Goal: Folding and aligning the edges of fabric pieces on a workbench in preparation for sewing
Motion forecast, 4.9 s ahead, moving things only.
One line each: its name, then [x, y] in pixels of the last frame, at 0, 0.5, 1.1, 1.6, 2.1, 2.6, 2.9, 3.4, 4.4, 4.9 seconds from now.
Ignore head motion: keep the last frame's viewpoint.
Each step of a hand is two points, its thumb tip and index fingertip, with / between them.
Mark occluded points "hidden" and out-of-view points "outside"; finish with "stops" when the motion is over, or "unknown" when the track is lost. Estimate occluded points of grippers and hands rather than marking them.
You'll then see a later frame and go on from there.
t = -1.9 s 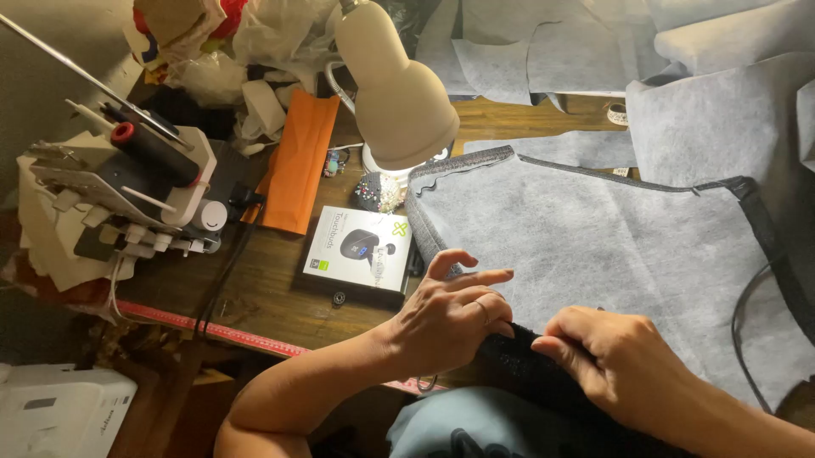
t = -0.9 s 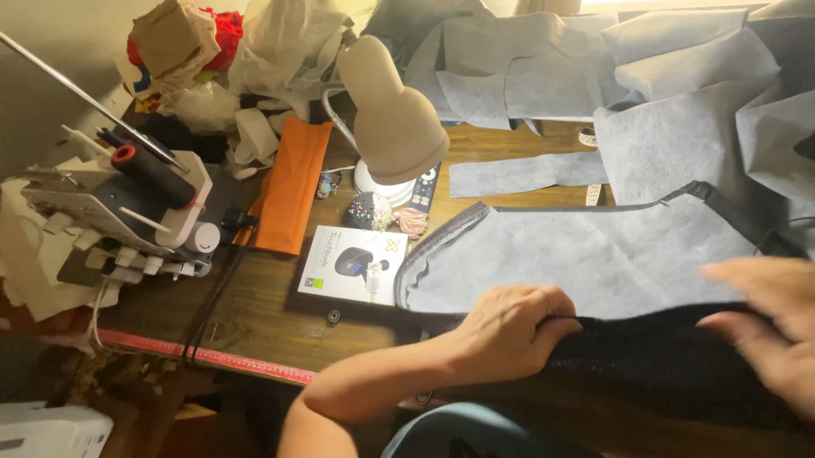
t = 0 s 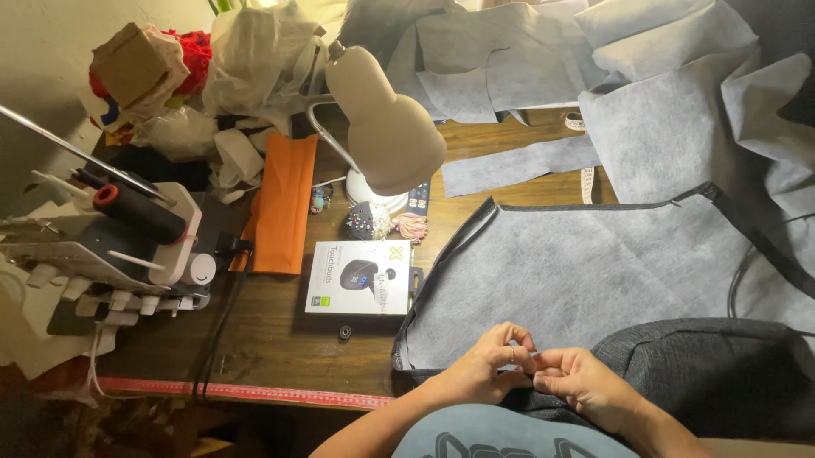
black fabric panel with grey backing: [611, 312] [614, 309] [609, 302] [607, 298] [605, 293] [595, 285] [594, 283] [623, 288] [573, 295] [568, 288]
left hand: [532, 382]/[533, 377] [524, 366]/[517, 363] [527, 354]/[533, 347] [514, 354]/[507, 351] [517, 331]/[514, 332] [514, 287]/[508, 287] [491, 269]/[485, 273] [499, 274]/[495, 282] [516, 304]/[524, 292] [502, 327]/[497, 328]
right hand: [531, 384]/[516, 375] [542, 367]/[535, 361] [539, 364]/[529, 344] [537, 354]/[524, 349] [535, 340]/[524, 338] [581, 296]/[584, 301] [668, 280]/[671, 278] [715, 247]/[717, 226] [535, 309]/[517, 300] [524, 340]/[516, 337]

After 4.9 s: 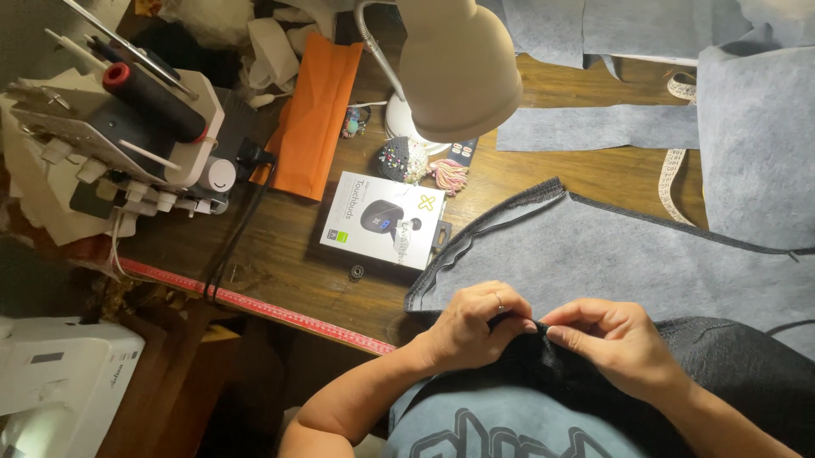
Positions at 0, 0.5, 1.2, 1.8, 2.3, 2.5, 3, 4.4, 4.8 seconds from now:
black fabric panel with grey backing: [624, 295] [625, 291] [627, 297] [633, 328] [648, 312] [640, 314] [667, 320] [669, 301] [685, 308]
left hand: [533, 321]/[527, 321] [537, 329]/[519, 299] [534, 342]/[528, 335] [555, 298]/[547, 299] [549, 276]/[541, 278] [539, 292]/[532, 294] [574, 332]/[569, 330] [568, 335]/[561, 333] [577, 311]/[567, 320]
right hand: [550, 334]/[541, 328] [550, 338]/[529, 321] [553, 351]/[535, 337] [605, 310]/[602, 311] [698, 314]/[700, 305] [771, 316]/[807, 350] [594, 338]/[577, 338] [573, 343]/[565, 330] [607, 332]/[615, 334]

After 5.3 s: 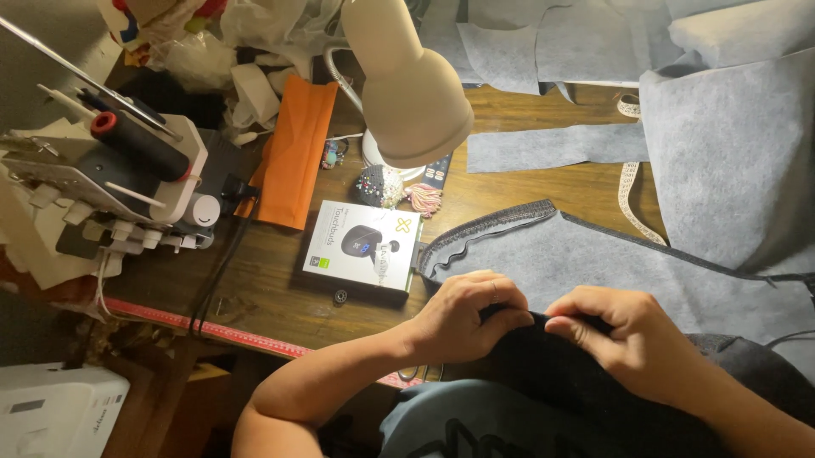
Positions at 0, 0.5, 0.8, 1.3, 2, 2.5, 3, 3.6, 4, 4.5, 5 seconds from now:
black fabric panel with grey backing: [624, 305] [613, 306] [611, 302] [611, 302] [611, 299] [601, 303] [583, 291] [575, 309] [676, 317] [678, 384] [629, 401]
left hand: [529, 315]/[523, 318] [529, 334]/[529, 317] [517, 332]/[509, 323] [526, 339]/[523, 325] [518, 328]/[512, 324] [500, 303]/[493, 303] [405, 255]/[398, 254] [355, 242]/[359, 240] [407, 279]/[405, 274] [491, 346]/[496, 349] [463, 377]/[472, 382]
right hand: [553, 330]/[545, 331] [540, 343]/[520, 315] [546, 339]/[534, 330] [535, 345]/[515, 323] [536, 335]/[525, 327] [576, 321]/[582, 334] [728, 352]/[727, 346] [755, 428]/[738, 420] outside [502, 367]/[508, 368] [463, 401]/[461, 380]

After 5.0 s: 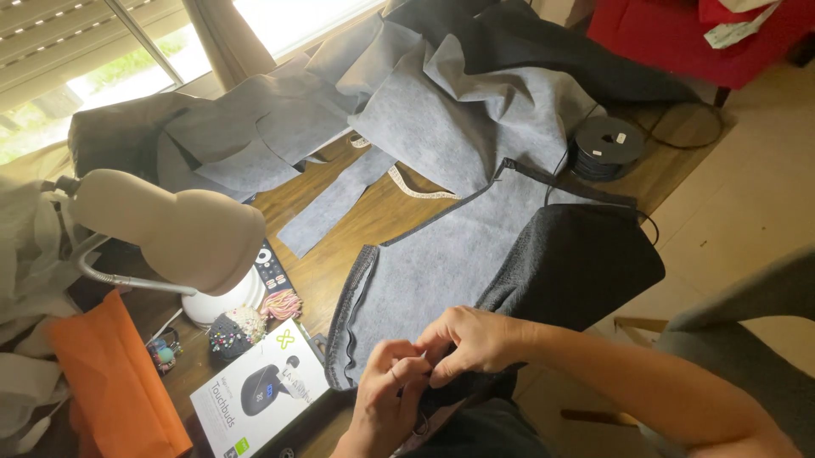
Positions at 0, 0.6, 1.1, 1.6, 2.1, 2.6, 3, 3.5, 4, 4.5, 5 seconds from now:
black fabric panel with grey backing: [499, 274] [490, 266] [482, 272] [482, 270] [481, 265] [472, 264] [463, 256] [493, 277] stops
left hand: [418, 370]/[426, 367] [396, 352]/[399, 354] [391, 368]/[393, 368] [399, 366]/[383, 357] [392, 357]/[383, 362] [354, 338]/[345, 354] [365, 358]/[357, 366] [393, 344]/[387, 354] [414, 354]/[406, 355] [421, 365]/[393, 351] [396, 349]/[390, 350]
right hand: [432, 384]/[420, 376] [405, 379]/[406, 367] [402, 378]/[403, 369] [396, 364]/[389, 360] [392, 362]/[385, 358] [416, 317]/[425, 295] [466, 179]/[502, 170] [405, 336]/[407, 338] [411, 351]/[401, 349] [404, 356]/[404, 356] [402, 349]/[402, 346]

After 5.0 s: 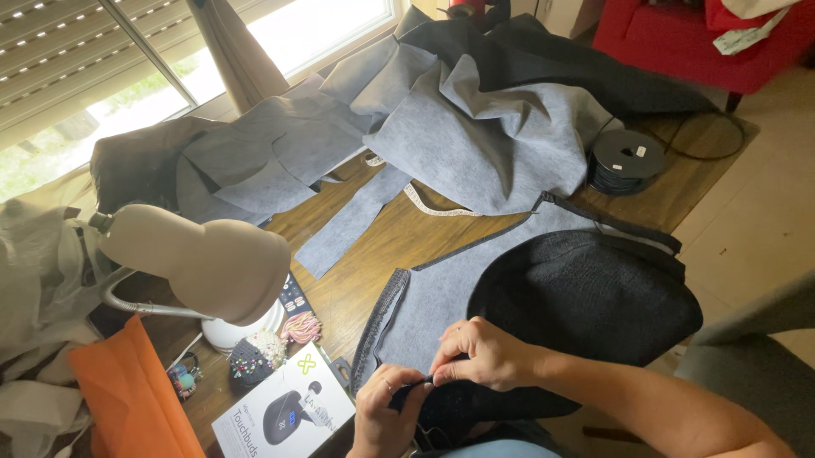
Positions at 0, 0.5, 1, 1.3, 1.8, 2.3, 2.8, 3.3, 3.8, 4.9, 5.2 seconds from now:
black fabric panel with grey backing: [526, 303] [522, 308] [523, 309] [518, 308] [497, 313] [478, 327] [482, 326] [473, 304] [472, 300] [466, 307] [456, 313]
left hand: [427, 381]/[421, 381] [420, 379]/[419, 375] [425, 379]/[407, 371] [409, 370]/[407, 374] [381, 370]/[379, 376] [346, 387]/[344, 393] [334, 406]/[332, 409] [377, 423]/[368, 425] [416, 396]/[408, 398] [415, 413]/[418, 419] [413, 413]/[403, 400]
right hand: [433, 381]/[433, 377] [431, 387]/[407, 369] [422, 365]/[420, 369] [414, 369]/[409, 372] [434, 351]/[449, 341] [530, 277]/[524, 270] [534, 217]/[537, 217] [501, 158]/[503, 162] [457, 364]/[439, 339] [437, 421]/[421, 403] [428, 415]/[421, 415]

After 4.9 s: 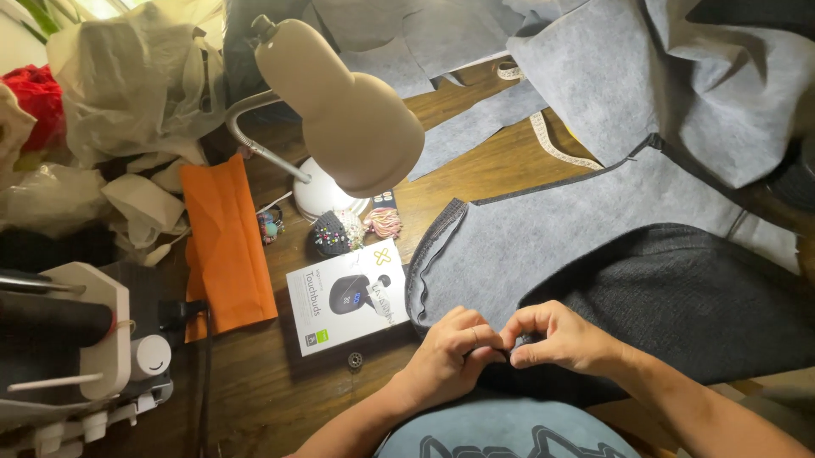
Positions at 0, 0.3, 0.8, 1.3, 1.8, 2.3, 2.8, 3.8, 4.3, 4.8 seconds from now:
black fabric panel with grey backing: [592, 267] [576, 269] [559, 274] [557, 274] [556, 276] [553, 276] [553, 272] [551, 268] [544, 296] [556, 272]
left hand: [499, 346]/[500, 353] [494, 345]/[490, 331] [479, 342]/[477, 341] [476, 350]/[460, 333] [475, 339]/[476, 338] [461, 339]/[457, 336] [463, 323]/[456, 327] [409, 317]/[401, 320] [387, 347]/[381, 349] [457, 333]/[451, 334]
right hand: [510, 361]/[497, 339] [500, 352]/[492, 349] [498, 350]/[495, 344] [493, 347]/[482, 342] [492, 351]/[477, 325] [486, 338]/[476, 335] [488, 328]/[491, 328] unknown

